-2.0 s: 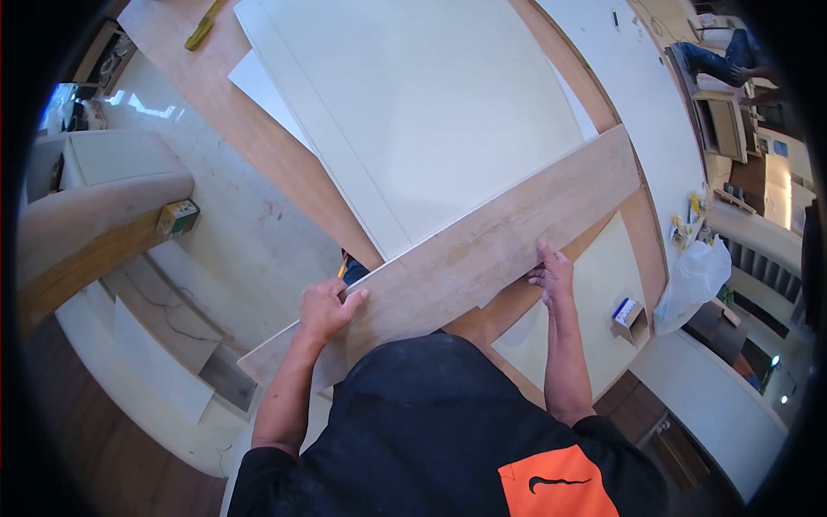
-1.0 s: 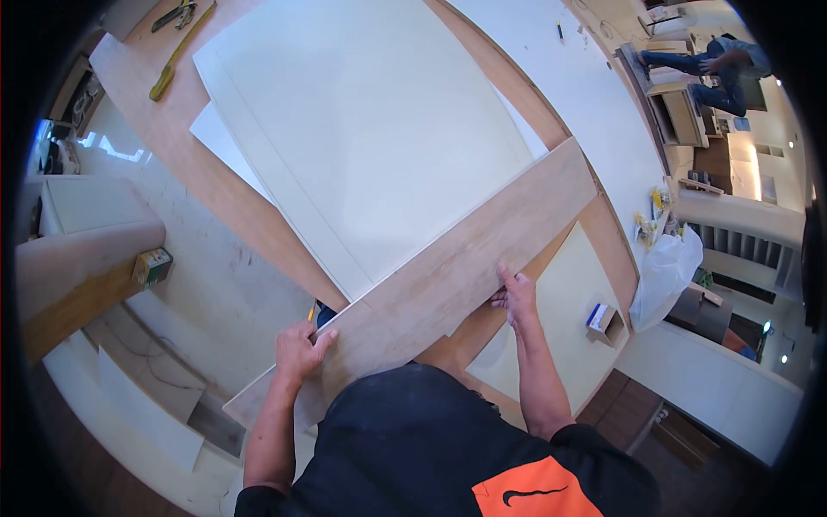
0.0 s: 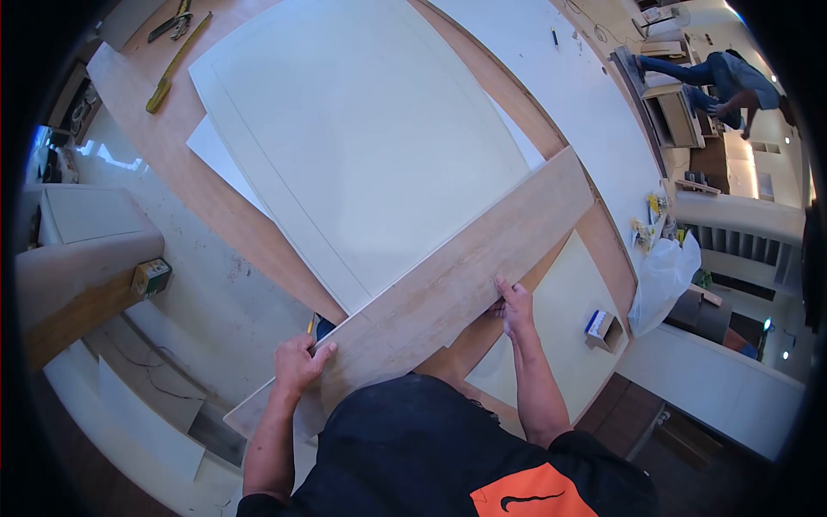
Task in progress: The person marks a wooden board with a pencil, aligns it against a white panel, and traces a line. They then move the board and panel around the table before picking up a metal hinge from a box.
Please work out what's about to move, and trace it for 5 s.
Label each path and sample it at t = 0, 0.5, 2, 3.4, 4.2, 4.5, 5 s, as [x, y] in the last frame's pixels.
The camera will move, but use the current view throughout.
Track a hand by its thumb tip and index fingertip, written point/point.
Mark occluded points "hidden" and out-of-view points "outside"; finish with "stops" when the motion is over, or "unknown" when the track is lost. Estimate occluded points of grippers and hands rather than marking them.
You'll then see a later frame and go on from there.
long wooden board: [421, 304] [421, 305] [412, 312] [411, 314] [413, 311] [410, 314] [409, 318]
yellow pencil: [310, 326] [309, 325] [309, 327] [310, 326] [299, 315] [312, 321] [327, 306]
left hand: [332, 347]/[312, 353] [332, 346]/[312, 352] [332, 347]/[311, 354] [332, 347]/[312, 354] [306, 334]/[312, 322] [335, 345]/[327, 334] [350, 329]/[345, 320]

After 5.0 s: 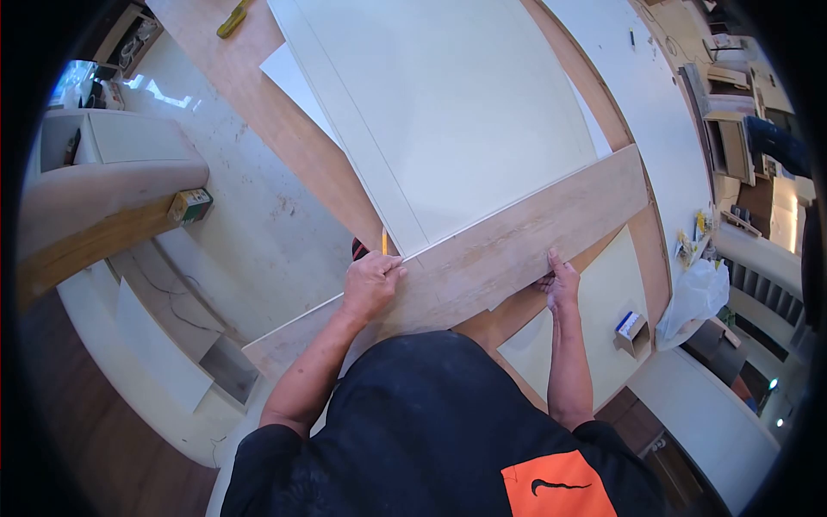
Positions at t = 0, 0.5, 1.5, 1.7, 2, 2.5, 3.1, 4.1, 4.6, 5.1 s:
long wooden board: [461, 273] [462, 271] [462, 272] [462, 272] [462, 272] [462, 273] [464, 271] [490, 261] [508, 253] [511, 251]
yellow pencil: [384, 244] [384, 244] [388, 245] [388, 245] [381, 243] [415, 253] [424, 246] [466, 226] [564, 177] [586, 166]
left hand: [403, 271]/[399, 262] [402, 269]/[400, 262] [402, 267]/[400, 260] [402, 268]/[400, 260] [390, 264]/[392, 253] [409, 258]/[411, 254] [418, 245]/[412, 247] [460, 230]/[453, 233] [559, 179]/[549, 181] [583, 165]/[575, 166]

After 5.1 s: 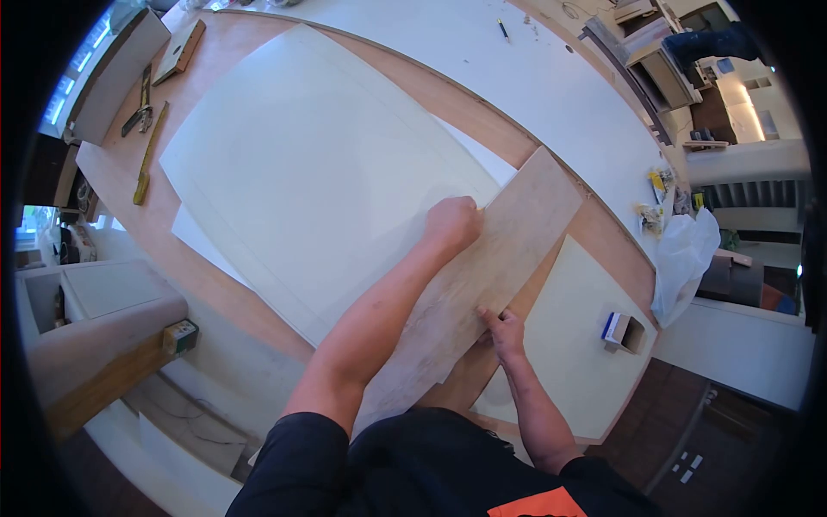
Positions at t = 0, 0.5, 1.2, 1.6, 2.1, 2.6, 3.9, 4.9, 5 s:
long wooden board: [439, 323] [408, 346] [312, 363] [159, 298] [72, 256] [101, 237] [136, 235] [131, 267] [140, 266]
yellow pencil: [481, 209] [298, 365] hidden hidden hidden hidden hidden hidden hidden
large off-white panel: [320, 173] [320, 173] [320, 173] [320, 173] [327, 176] [370, 181] [549, 332] [392, 195] [388, 213]
left hand: [475, 211]/[470, 214] [321, 381]/[311, 377] [248, 409]/[263, 413] [160, 389]/[180, 396] [107, 397]/[126, 384] [104, 368]/[123, 366] [109, 347]/[128, 348] [121, 383]/[136, 397] [118, 374]/[131, 392]
right hand: [480, 308]/[482, 313] [484, 308]/[484, 312] [424, 346]/[380, 327] [208, 339]/[209, 349] [300, 326]/[279, 338] [397, 350]/[373, 346] [677, 504]/[674, 457] [418, 37]/[447, 44] [406, 45]/[443, 30]

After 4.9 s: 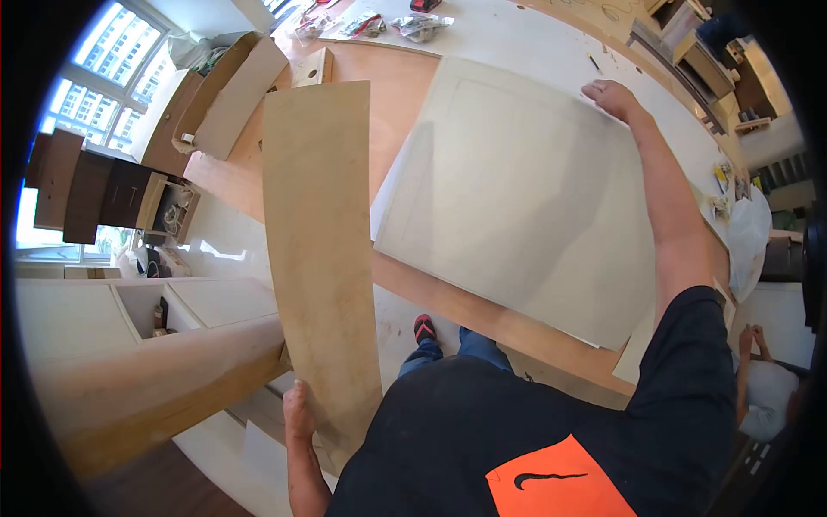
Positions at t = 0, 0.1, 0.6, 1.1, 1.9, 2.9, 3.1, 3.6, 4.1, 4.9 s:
long wooden board: [320, 265] [340, 261] [502, 183] [566, 218] [514, 260] [488, 296] [485, 293] stops
large off-white panel: [523, 207] [521, 222] [521, 222] [552, 248] [547, 196] stops
left hand: [298, 380]/[313, 393] [303, 368]/[316, 386] [372, 268]/[357, 293] [442, 213]/[411, 227] [414, 204]/[385, 208] [435, 222]/[423, 222] [430, 223]/[420, 222] stops
right hand: [583, 91]/[593, 94] [577, 97]/[591, 84] [554, 319]/[542, 332] [527, 306]/[502, 313] [573, 362]/[549, 318] [557, 387]/[554, 357] [557, 381]/[553, 353] unknown

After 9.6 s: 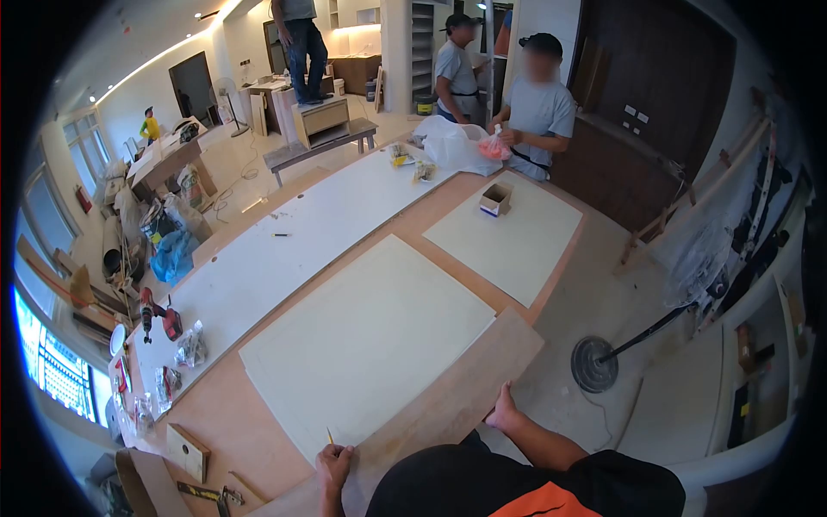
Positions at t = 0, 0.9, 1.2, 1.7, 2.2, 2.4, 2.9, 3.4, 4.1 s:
long wooden board: [424, 421] [423, 420] [417, 426] [405, 446] [397, 440] [398, 435] [407, 426] [400, 430] [399, 423]
yellow pencil: [329, 438] [329, 435] [329, 439] [319, 463] [309, 455] [306, 456] stops
left hand: [350, 449]/[344, 454] [348, 446]/[343, 451] [346, 448]/[340, 454] [341, 478]/[331, 480] [332, 466]/[326, 471] [327, 466]/[320, 471] [326, 468]/[316, 473] [321, 472]/[312, 479] [319, 468]/[314, 473]
right hand: [508, 379]/[481, 381] [506, 378]/[481, 382] [507, 379]/[481, 383] [506, 379]/[483, 384] [487, 371]/[469, 392] [478, 376]/[485, 393] [496, 309]/[509, 312] [493, 316]/[507, 321] [492, 316]/[497, 319]

